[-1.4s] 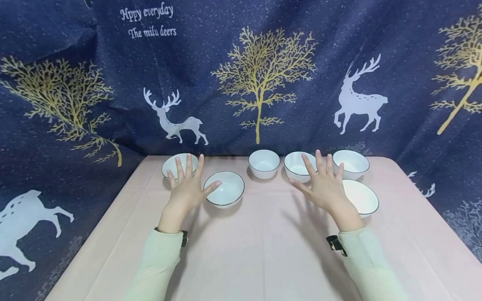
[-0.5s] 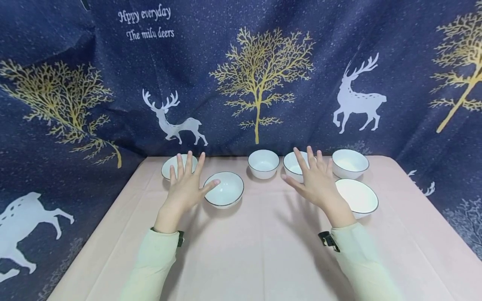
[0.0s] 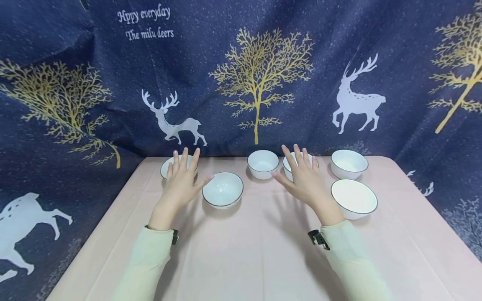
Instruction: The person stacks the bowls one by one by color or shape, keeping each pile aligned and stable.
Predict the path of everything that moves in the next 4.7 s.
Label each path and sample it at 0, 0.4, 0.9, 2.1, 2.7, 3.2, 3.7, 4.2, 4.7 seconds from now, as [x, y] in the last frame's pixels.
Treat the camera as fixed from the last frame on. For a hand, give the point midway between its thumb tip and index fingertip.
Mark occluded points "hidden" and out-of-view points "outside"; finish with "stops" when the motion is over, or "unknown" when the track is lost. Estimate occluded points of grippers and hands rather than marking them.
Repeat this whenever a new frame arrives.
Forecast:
left hand: [203, 162] [194, 157] [180, 152] [159, 150] [153, 154] [152, 161] [154, 167] [157, 169] [159, 170]
right hand: [278, 160] [269, 158] [259, 157] [239, 164] [239, 167] [240, 170] [239, 175] [238, 179] [239, 182]

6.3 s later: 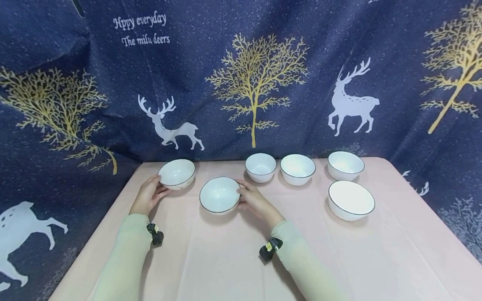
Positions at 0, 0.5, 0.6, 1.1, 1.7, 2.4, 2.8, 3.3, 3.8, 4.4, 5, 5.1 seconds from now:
white bowl with dark rim and side pattern: [177, 174] [177, 174] [177, 174] [177, 175] [177, 175] [176, 175] [176, 175] [177, 174] [177, 175] [178, 172] [186, 174] [187, 174]
white bowl with dark rim: [220, 196] [218, 199] [218, 200] [217, 205] [216, 209] stops
left hand: [157, 175] [157, 175] [157, 175] [157, 175] [156, 176] [158, 177] [158, 178] [158, 177] [158, 178] [161, 175] [167, 176] [168, 176]
right hand: [235, 185] [234, 188] [233, 188] [232, 192] [231, 196] [232, 196] [232, 196] [232, 198] [233, 200] [232, 203] stops

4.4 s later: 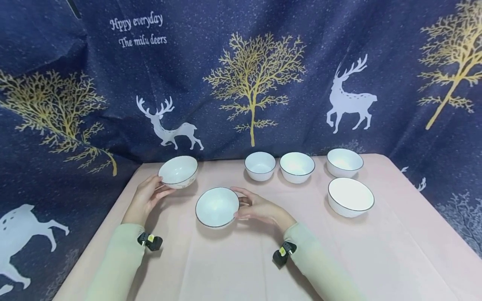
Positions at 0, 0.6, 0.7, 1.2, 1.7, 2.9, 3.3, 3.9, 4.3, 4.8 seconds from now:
white bowl with dark rim and side pattern: [178, 172] [185, 173] [187, 174] [194, 180] [199, 187] [208, 197] [210, 200] [212, 201] [214, 202] [216, 204]
white bowl with dark rim: [217, 208] [217, 208] [218, 209] [217, 209] [218, 210] [221, 217] [220, 222] [220, 223] stops
left hand: [161, 175] [166, 176] [168, 176] [173, 180] [179, 186] [187, 194] [189, 196] [191, 198] stops

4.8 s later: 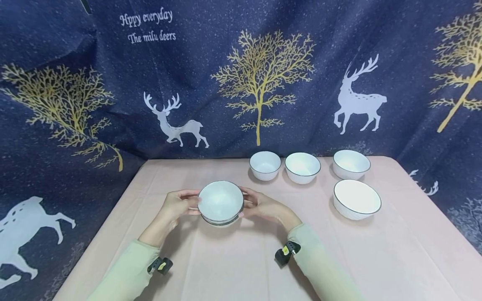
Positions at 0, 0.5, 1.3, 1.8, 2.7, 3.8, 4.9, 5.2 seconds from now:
left hand: [198, 197] [198, 198] [198, 198] [198, 195] [208, 184] [257, 170] [284, 167] [285, 168]
right hand: [238, 201] [238, 201] [237, 201] [238, 201] [251, 194] [291, 178] [343, 172] [354, 173]

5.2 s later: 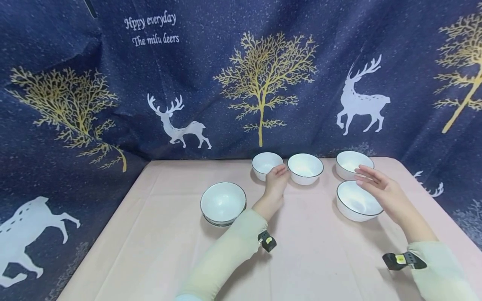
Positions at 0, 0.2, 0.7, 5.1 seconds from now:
bright white bowl with dark rim: [305, 169] [305, 169] [305, 168] [308, 180]
left hand: [288, 169] [289, 171] [290, 171] [291, 183]
right hand: [357, 174] [366, 175] [378, 177] [378, 194]

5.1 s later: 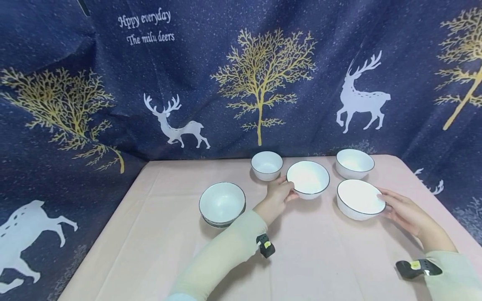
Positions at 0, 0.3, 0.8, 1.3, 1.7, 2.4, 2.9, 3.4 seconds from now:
bright white bowl with dark rim: [308, 180] [307, 183] [302, 189] [296, 194] [293, 200] [289, 205] stops
left hand: [291, 182] [290, 186] [284, 192] [277, 197] [275, 202] [270, 206] stops

